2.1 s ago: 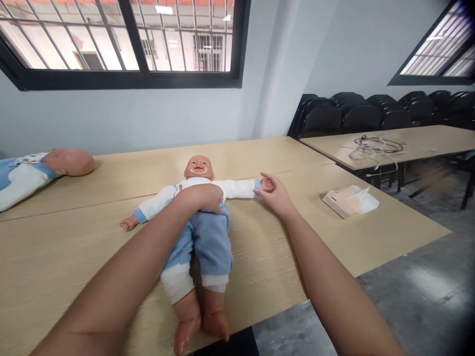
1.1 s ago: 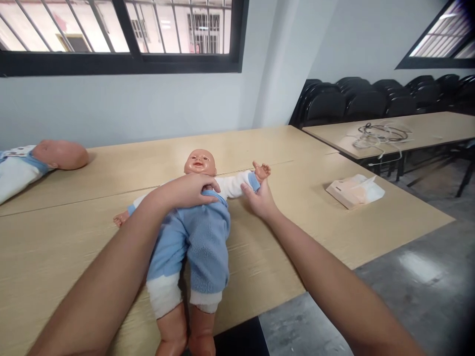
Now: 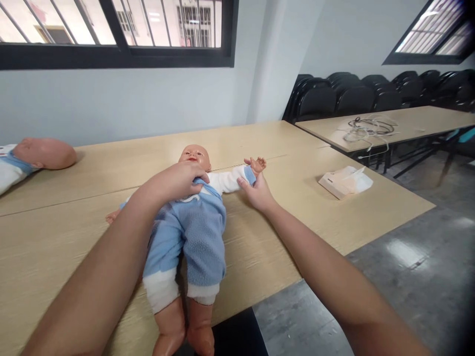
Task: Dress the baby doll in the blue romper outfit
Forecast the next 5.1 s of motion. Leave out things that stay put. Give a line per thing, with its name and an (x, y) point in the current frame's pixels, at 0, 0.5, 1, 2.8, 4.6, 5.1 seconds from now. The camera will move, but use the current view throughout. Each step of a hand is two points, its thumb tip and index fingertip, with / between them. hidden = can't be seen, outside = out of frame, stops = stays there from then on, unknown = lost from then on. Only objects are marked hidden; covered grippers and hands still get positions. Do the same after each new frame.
baby doll: (190, 212) (189, 211) (189, 214) (195, 223) (197, 219) (196, 215)
blue romper with elephant bib: (187, 222) (191, 222) (190, 222) (200, 237) hidden (201, 221)
left hand: (202, 184)/(209, 184) (209, 171)/(214, 173) (204, 168)/(207, 175) unknown
right hand: (238, 178)/(245, 158) (223, 177)/(224, 159) (216, 184)/(207, 180) (227, 173)/(227, 175) unknown

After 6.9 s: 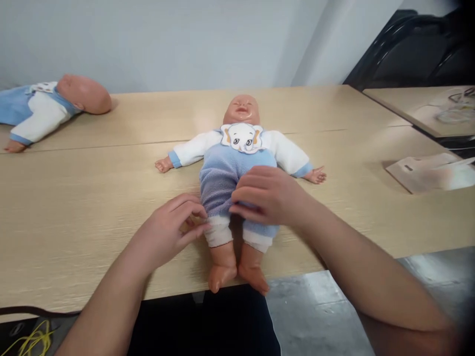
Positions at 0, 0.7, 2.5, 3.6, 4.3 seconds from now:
baby doll: (240, 166) (240, 168) (217, 179) (220, 175) (221, 178)
blue romper with elephant bib: (236, 168) (239, 176) (216, 187) (224, 179) (226, 182)
left hand: (209, 225)/(205, 221) (220, 304)/(221, 266) (210, 278)/(213, 276) (201, 270)/(198, 267) (207, 265)/(209, 260)
right hand: (229, 207)/(235, 204) (223, 213)/(232, 223) (200, 243)/(212, 263) (224, 215)/(226, 216) (247, 235)/(249, 230)

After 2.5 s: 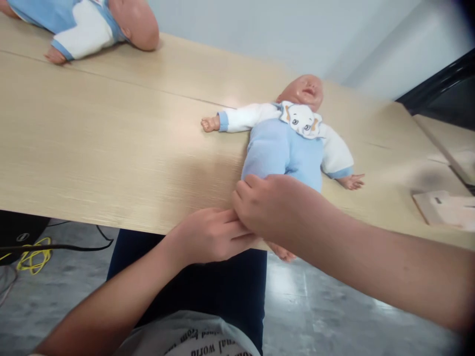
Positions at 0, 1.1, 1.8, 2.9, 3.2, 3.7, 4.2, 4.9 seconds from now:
baby doll: (288, 150) (290, 148) (294, 151) (296, 154) (299, 155) (303, 154) (306, 152) (292, 156)
left hand: (251, 238)/(252, 237) (247, 228)/(257, 223) (248, 227)/(255, 222) (276, 247)/(283, 234) (270, 241)/(268, 225) (272, 247)/(274, 242) (277, 266)/(286, 241) (270, 233)/(265, 189)
right hand: (244, 206)/(261, 225) (276, 188)/(272, 191) (290, 212)/(294, 208) (294, 227)/(297, 226) (293, 222)/(291, 221) (297, 237)/(290, 242) (331, 203)/(321, 204) (318, 131)/(311, 130)

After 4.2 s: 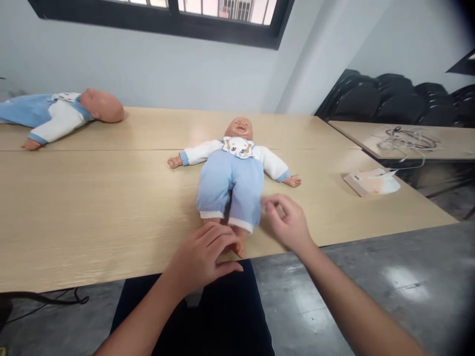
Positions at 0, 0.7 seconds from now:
left hand: (242, 266)/(241, 241) (232, 239)/(219, 205)
right hand: (269, 202)/(263, 204) (251, 153)/(250, 152)

